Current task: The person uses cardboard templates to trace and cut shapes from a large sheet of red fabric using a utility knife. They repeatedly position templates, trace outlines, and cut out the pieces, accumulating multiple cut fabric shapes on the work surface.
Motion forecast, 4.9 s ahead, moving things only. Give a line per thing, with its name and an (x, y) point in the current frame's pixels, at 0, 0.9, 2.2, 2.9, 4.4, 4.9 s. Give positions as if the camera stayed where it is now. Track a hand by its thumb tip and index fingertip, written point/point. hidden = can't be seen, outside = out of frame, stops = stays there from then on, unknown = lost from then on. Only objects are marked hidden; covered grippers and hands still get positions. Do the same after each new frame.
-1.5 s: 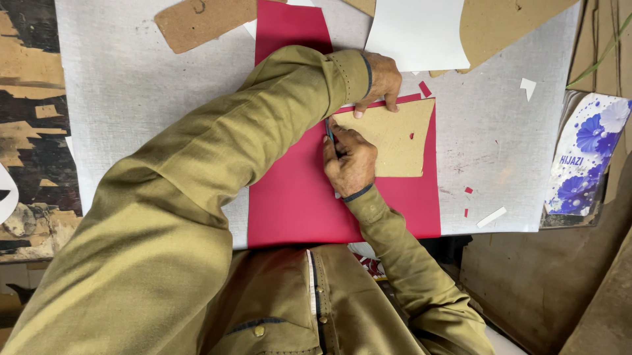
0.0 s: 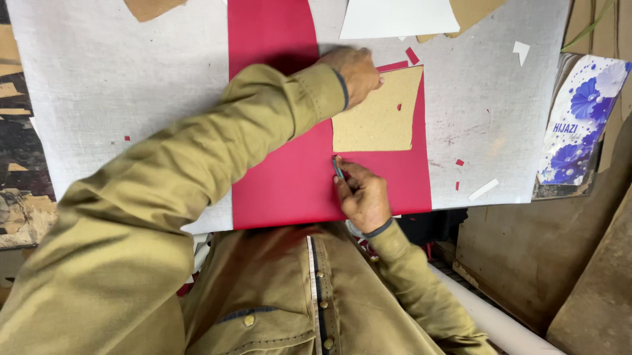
large red fabric sheet: (281, 177) (281, 177) (281, 177) (281, 177) (270, 106) (274, 132)
curved tan cardboard template: (378, 114) (378, 114) (378, 114) (378, 114) (405, 176) (597, 235)
blue utility knife: (339, 170) (459, 148) (482, 123) stops
curved red fabric piece with white backing: hidden (414, 112) (546, 100) (546, 69) hidden hidden
curved red fabric piece with white backing: (397, 16) (397, 16) outside (463, 2) hidden hidden
left hand: (350, 96)/(367, 81) (333, 133)/(372, 79) (388, 35)/(382, 34) (425, 17)/(413, 13) (349, 199)/(355, 141) (342, 202)/(343, 146)
right hand: (338, 176)/(337, 159) (471, 152)/(453, 140) (579, 103)/(595, 89) (534, 71)/(556, 57) (427, 173)/(430, 163) (583, 279)/(604, 278)

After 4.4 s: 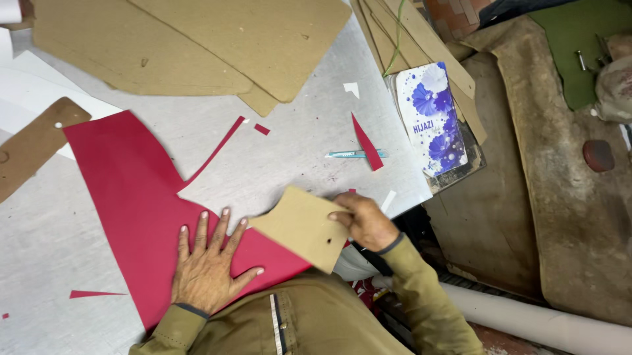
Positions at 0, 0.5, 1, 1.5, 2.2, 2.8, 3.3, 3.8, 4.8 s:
large red fabric sheet: (153, 222) (217, 243) (170, 240) (136, 239) (169, 261) (285, 319) (193, 329) (169, 262) (183, 271)
curved tan cardboard template: (306, 227) (484, 208) (311, 218) (295, 96) (219, 3) (219, 3) (219, 3) hidden hidden
narrow brown cardboard template: (35, 146) (35, 146) (35, 146) (35, 146) (35, 146) (35, 146) (35, 146) (35, 146) (235, 185)
left hand: (263, 271)/(244, 218) (259, 277)/(239, 225) (258, 271)/(218, 216) (232, 254)/(188, 223) outside/(184, 349) (224, 305)/(211, 288) outside (91, 240)/(46, 228) (223, 218)/(203, 189)
right hand: (322, 217)/(321, 207) (494, 250)/(510, 242) (346, 226)/(342, 229) (341, 107)/(340, 106) (160, 146)/(164, 132) (285, 320)/(275, 318) (335, 193)/(327, 192) (325, 171)/(326, 168) (289, 200)/(296, 171)

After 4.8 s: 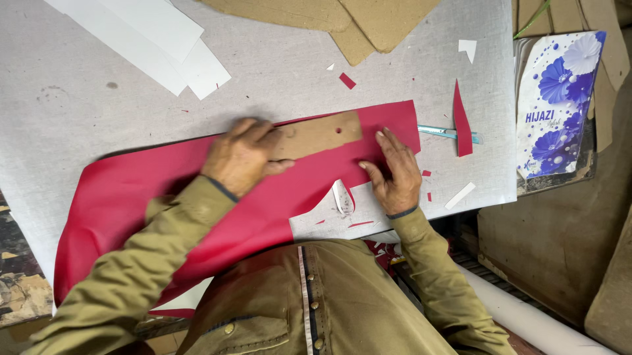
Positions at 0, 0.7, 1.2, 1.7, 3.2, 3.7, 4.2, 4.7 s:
blue utility knife: (446, 133) (446, 133) (446, 133) (435, 130) (297, 180) (310, 154) (359, 145) (425, 123)
narrow brown cardboard template: (308, 137) (327, 133) (336, 130) (341, 130) (332, 129) stops
left hand: (288, 168)/(274, 133) (296, 160)/(291, 132) (304, 159)/(298, 129) (294, 137)/(315, 120) (333, 122)/(350, 121) (321, 120)/(351, 120) (307, 121)/(347, 121) (378, 128)/(387, 123)
right hand: (359, 166)/(376, 136) (367, 140)/(370, 129) (381, 137)/(380, 129) (441, 141)/(443, 122) (302, 187)/(297, 164) (322, 159)/(301, 152) (373, 155)/(349, 143) (418, 129)/(425, 110)

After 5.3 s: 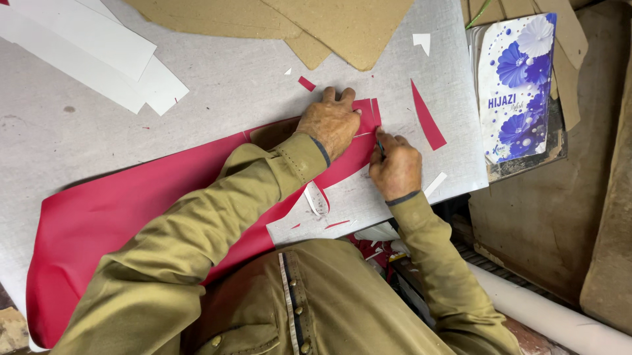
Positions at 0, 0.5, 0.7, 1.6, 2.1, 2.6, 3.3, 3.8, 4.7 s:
large red fabric sheet: (158, 187) (158, 187) (158, 187) (196, 222) (153, 214) stops
blue utility knife: (381, 149) (376, 143) (372, 148) (384, 140) (358, 169) (373, 165) (375, 163) (376, 160) (298, 200)
narrow brown cardboard template: (281, 131) (320, 122) (285, 119) (212, 120) (303, 157) (316, 157) (324, 155) stops
left hand: (343, 135)/(347, 121) (315, 131)/(313, 108) (286, 132)/(286, 104) (238, 137)/(240, 84) (310, 185)/(307, 139) (287, 193)/(289, 166) (280, 187)/(299, 174) (284, 187)/(300, 169) (306, 155)/(331, 155)
right hand: (379, 150)/(378, 129) (356, 148)/(374, 129) (353, 146)/(372, 133) (365, 143)/(379, 138) (346, 165)/(348, 145) (368, 155)/(368, 146) (373, 151)/(376, 146) (374, 151)/(376, 146) (300, 215)/(297, 197)

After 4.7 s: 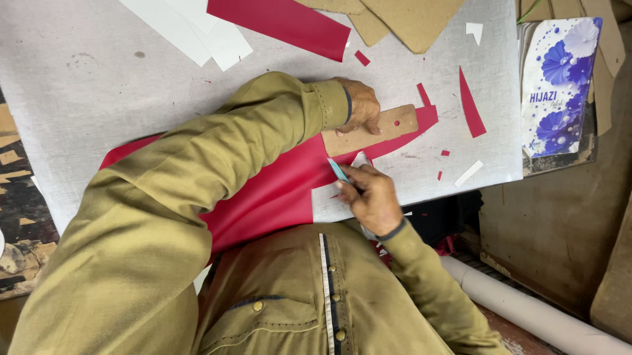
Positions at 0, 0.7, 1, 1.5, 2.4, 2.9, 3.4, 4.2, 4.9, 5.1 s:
large red fabric sheet: (252, 202) (252, 202) (252, 202) (252, 202) (252, 202) (252, 202) (232, 201) (226, 202) (330, 192) (366, 198)
blue utility knife: (339, 173) (342, 192) (356, 157) (433, 134) (450, 139) (432, 110) (387, 154) (435, 240) hidden hidden
narrow brown cardboard template: (370, 131) (370, 131) (370, 131) (370, 131) (386, 127) outside outside stops
rectangular red fabric strip: hidden hidden hidden hidden (399, 140) outside (219, 17) stops
tapered red fabric offcut: (470, 106) (470, 106) (470, 106) (470, 106) (470, 106) (470, 106) (470, 106) (409, 260) hidden hidden
left hand: (348, 131)/(371, 135) (340, 130)/(382, 134) (336, 132)/(382, 133) (335, 132)/(378, 134) (364, 145)/(373, 114) (328, 21)/outside (262, 151)/(228, 117) (242, 132)/(227, 129) (227, 228)/(213, 208) (226, 237)/(224, 228)
right hand: (340, 186)/(337, 170) (342, 194)/(336, 175) (367, 163)/(347, 155) (436, 146)/(412, 133) (449, 144)/(439, 130) (422, 108)/(431, 105) (387, 166)/(386, 148) (430, 242)/(426, 242) (423, 132)/(436, 142) (451, 136)/(461, 138)

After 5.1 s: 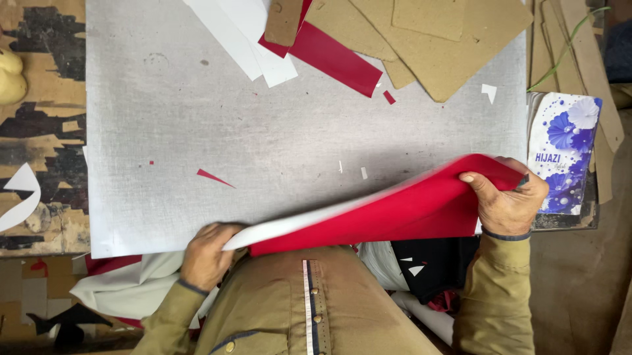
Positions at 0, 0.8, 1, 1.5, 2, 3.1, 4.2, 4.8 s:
large red fabric sheet: (380, 215) (300, 180) (303, 173) (288, 168) stops
blue utility knife: hidden (447, 150) (417, 162) (401, 165) (416, 174) (422, 185) (327, 147) (340, 153)
narrow brown cardboard template: (284, 20) (284, 20) (284, 20) (288, 2) (370, 144) (371, 138) stops
rectangular red fabric strip: (278, 45) (278, 45) (278, 45) (296, 17) (280, 35) stops
left hand: (237, 238)/(237, 230) (222, 110)/(196, 93) (264, 86)/(245, 67) (278, 32)/(268, 7) (320, 160)/(337, 142) (341, 121)/(372, 129) (343, 129)/(386, 143) (347, 125)/(383, 137)
right hand: (462, 176)/(471, 179) (419, 152)/(436, 152) (400, 150)/(422, 135) (392, 158)/(403, 136) (406, 163)/(414, 151) (426, 189)/(409, 186) (323, 147)/(327, 134) (349, 160)/(331, 145)

